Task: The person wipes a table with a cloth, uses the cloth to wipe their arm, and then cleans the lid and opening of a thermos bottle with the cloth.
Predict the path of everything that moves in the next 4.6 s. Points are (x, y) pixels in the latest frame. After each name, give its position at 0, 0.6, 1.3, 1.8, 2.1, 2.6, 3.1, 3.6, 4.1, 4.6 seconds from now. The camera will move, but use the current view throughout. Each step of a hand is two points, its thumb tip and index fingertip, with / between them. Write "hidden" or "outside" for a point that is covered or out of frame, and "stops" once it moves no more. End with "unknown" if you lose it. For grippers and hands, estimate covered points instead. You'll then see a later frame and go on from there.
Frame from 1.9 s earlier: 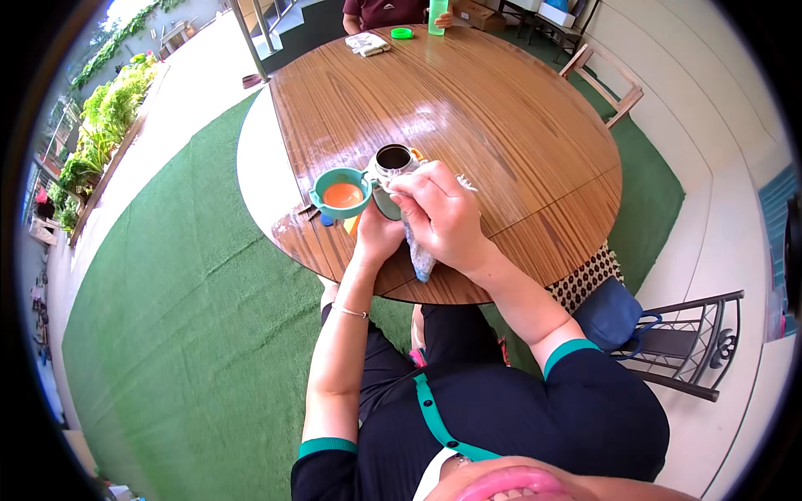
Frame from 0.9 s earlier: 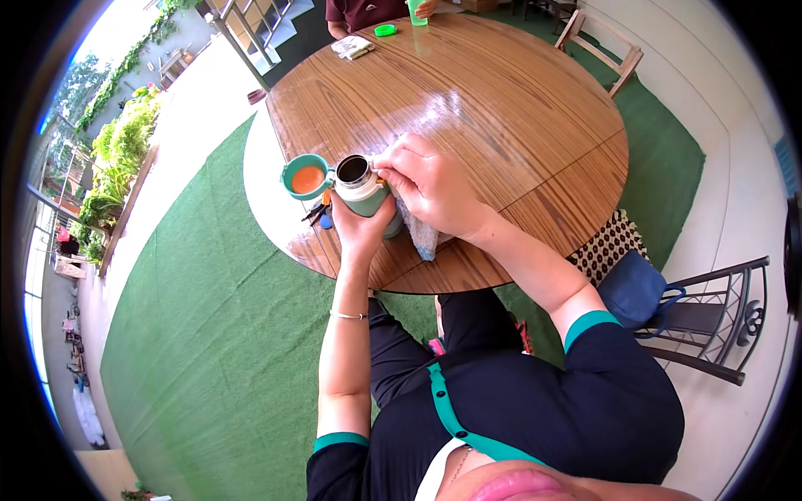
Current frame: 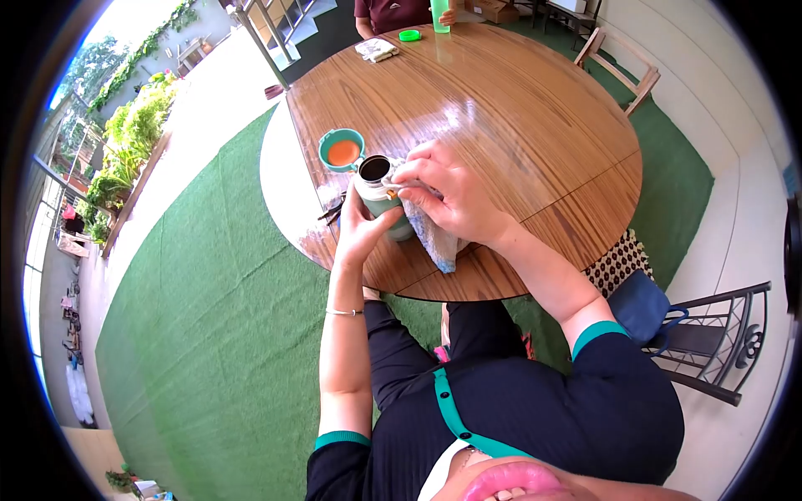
white and blue patterned cloth: (435, 234) (429, 231) (431, 240) (436, 225) (429, 231) (429, 240) (424, 246) (426, 259) (431, 254) (441, 231)
right hand: (410, 186)/(407, 173) (414, 184)/(411, 175) (391, 192)/(386, 185) (392, 160)/(389, 155) (397, 173)/(391, 164) (397, 184)/(388, 175) (396, 185)/(391, 176) (394, 203)/(385, 189) (405, 201)/(391, 189) (410, 169)/(402, 161)

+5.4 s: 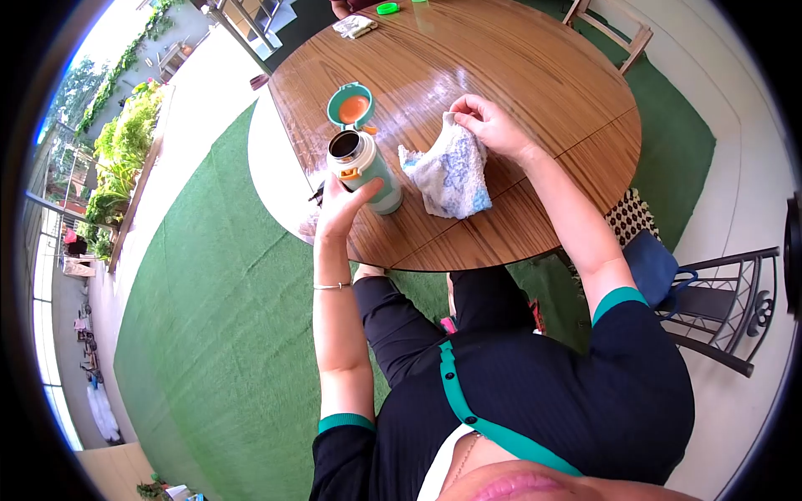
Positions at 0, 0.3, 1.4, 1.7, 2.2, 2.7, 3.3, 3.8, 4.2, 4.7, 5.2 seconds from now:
mint green flip-lid thermos: (363, 169) (362, 169) (358, 164) (354, 164) (356, 162) (358, 162) (363, 163) (356, 162) (362, 164) (364, 164) (349, 153)
white and blue patterned cloth: (449, 173) (443, 179) (444, 203) (462, 153) (459, 153) (457, 163) (432, 197) (454, 159) (457, 161) (450, 162) (442, 163)
left hand: (380, 183)/(362, 152) (377, 182)/(349, 149) (382, 168)/(364, 146) (384, 169)/(368, 149) (388, 166)/(369, 147) (387, 167)/(360, 145) (391, 171)/(361, 148) (392, 174)/(359, 147) (394, 171)/(359, 145) stops
right hand: (450, 116)/(446, 112) (447, 183)/(448, 160) (375, 133)/(378, 122) (378, 145)/(372, 130) (383, 151)/(378, 136) (380, 138)/(376, 129) (394, 137)/(391, 123) (373, 165)/(372, 157) (376, 143)/(377, 135) (375, 151)/(377, 144) (356, 169)/(361, 162)

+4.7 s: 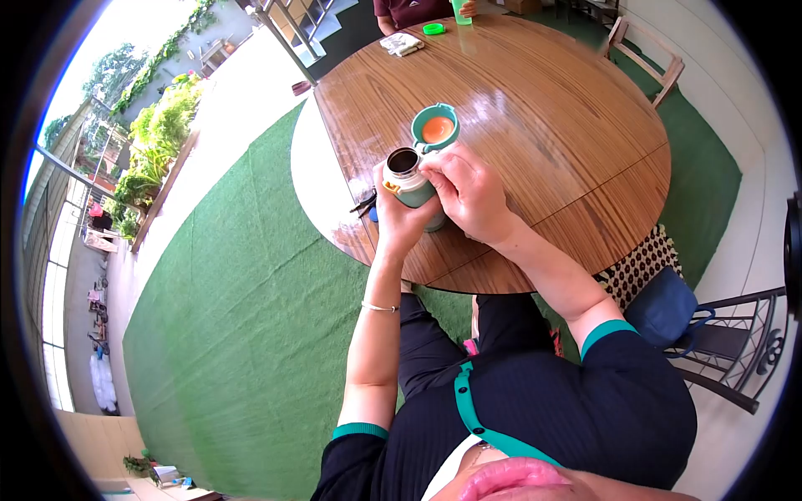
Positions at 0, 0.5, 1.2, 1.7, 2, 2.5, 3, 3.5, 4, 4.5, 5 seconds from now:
mint green flip-lid thermos: (411, 183) (397, 171) (412, 178) (414, 178) (415, 179) (417, 182) (418, 181) (417, 180) stops
white and blue patterned cloth: (494, 190) (487, 190) (465, 229) stops
right hand: (425, 173)/(428, 166) (405, 188)/(411, 182) (448, 178)/(444, 172) stops

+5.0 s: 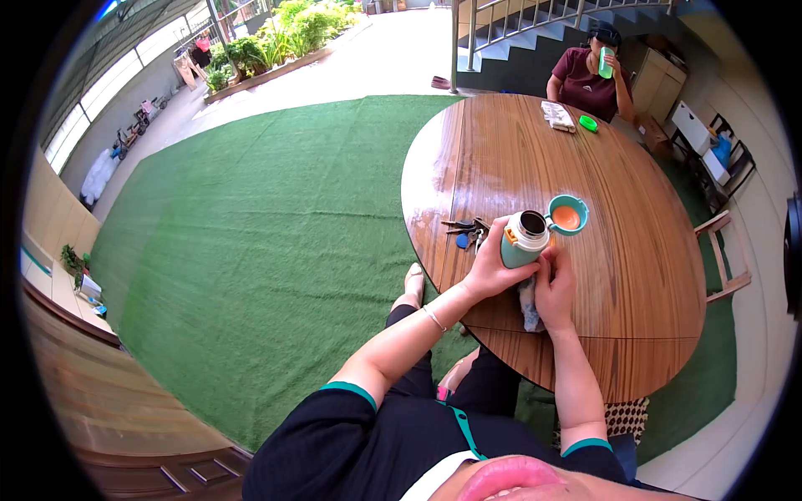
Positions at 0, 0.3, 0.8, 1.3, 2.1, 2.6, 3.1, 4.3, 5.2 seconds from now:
mint green flip-lid thermos: (523, 239) (523, 240) (524, 240) (511, 242) (506, 234) (506, 232) (504, 233) (510, 234) (513, 246)
white and blue patterned cloth: (529, 304) (528, 303) (528, 304) (530, 301) (555, 303) (567, 293) (559, 291) (550, 292) (551, 298)
left hand: (536, 264)/(519, 216) (537, 265)/(519, 217) (536, 267)/(517, 216) (518, 260)/(501, 213) (516, 255)/(510, 217) (523, 253)/(514, 210) (521, 252)/(513, 209) (525, 256)/(514, 210) (527, 268)/(511, 225)
right hand: (543, 256)/(544, 254) (542, 256)/(543, 254) (542, 256)/(543, 256) (537, 261)/(542, 255) (559, 270)/(557, 270) (557, 217)/(553, 213) (535, 229)/(540, 214) (543, 225)/(546, 220) (571, 249)/(572, 241)

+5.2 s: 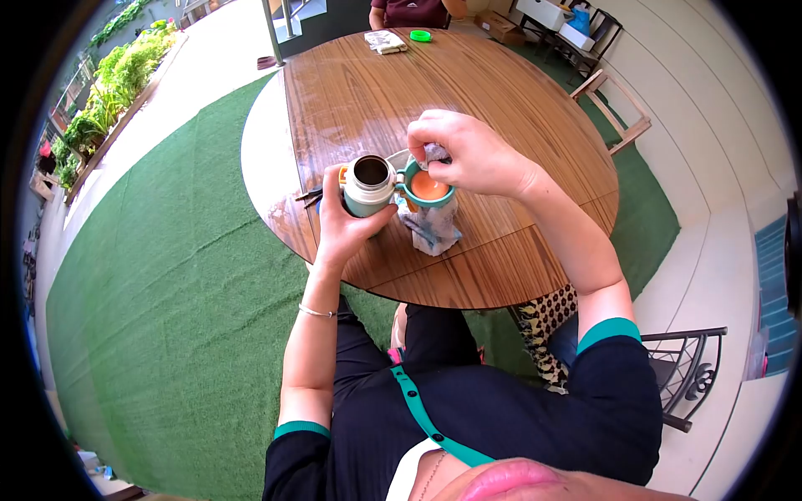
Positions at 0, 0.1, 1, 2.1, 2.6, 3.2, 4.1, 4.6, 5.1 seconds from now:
mint green flip-lid thermos: (368, 190) (373, 191) (357, 188) (346, 178) (351, 185) (359, 186) (360, 193) (355, 195) (355, 198)
white and blue patterned cloth: (432, 225) (433, 224) (443, 205) (419, 233) (412, 184) (449, 183) (405, 205) stops
left hand: (394, 205)/(357, 170) (398, 206)/(360, 170) (386, 209)/(328, 149) (353, 194)/(342, 148) (343, 225)/(295, 193) (287, 173)/(297, 150) (284, 141)/(322, 120) stops
right hand: (431, 165)/(427, 156) (442, 159)/(441, 149) (425, 128)/(425, 121) (357, 199)/(361, 189) (377, 130)/(393, 122) (471, 73)/(476, 71) (344, 137)/(330, 130) (351, 128)/(337, 130) (342, 144)/(325, 150)

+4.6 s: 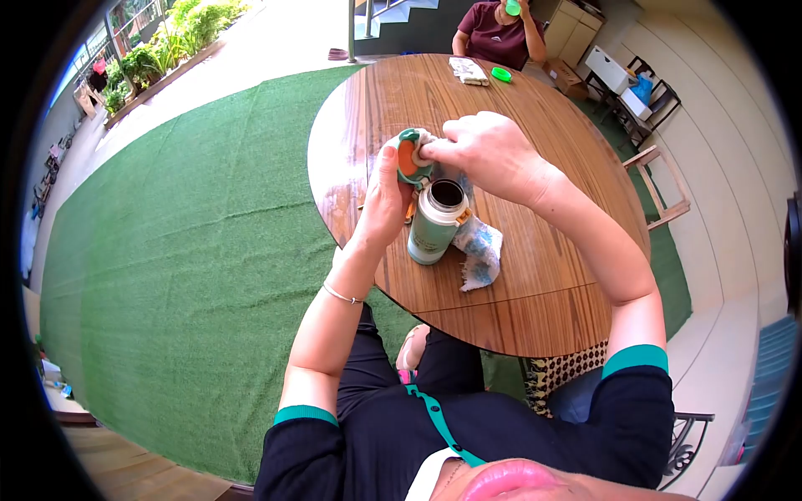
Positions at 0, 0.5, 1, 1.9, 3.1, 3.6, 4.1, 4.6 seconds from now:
mint green flip-lid thermos: (437, 223) (436, 226) (434, 227) (430, 231) (430, 241) stops
white and blue patterned cloth: (477, 245) (478, 245) (479, 240) (481, 245) (496, 252) (497, 244) (498, 248) (507, 208)
left hand: (384, 144)/(425, 136) (380, 147)/(427, 139) (385, 143)/(426, 137) (373, 150)/(415, 141) (392, 145)/(430, 148) (385, 144)/(416, 143) (384, 143)/(421, 144) (403, 143)/(449, 159)
right hand: (450, 158)/(437, 155) (439, 171)/(419, 171) (447, 152)/(433, 152) (419, 174)/(397, 168) (461, 190)/(466, 188) (433, 170)/(412, 169) (453, 195)/(435, 186) (530, 153)/(513, 150)

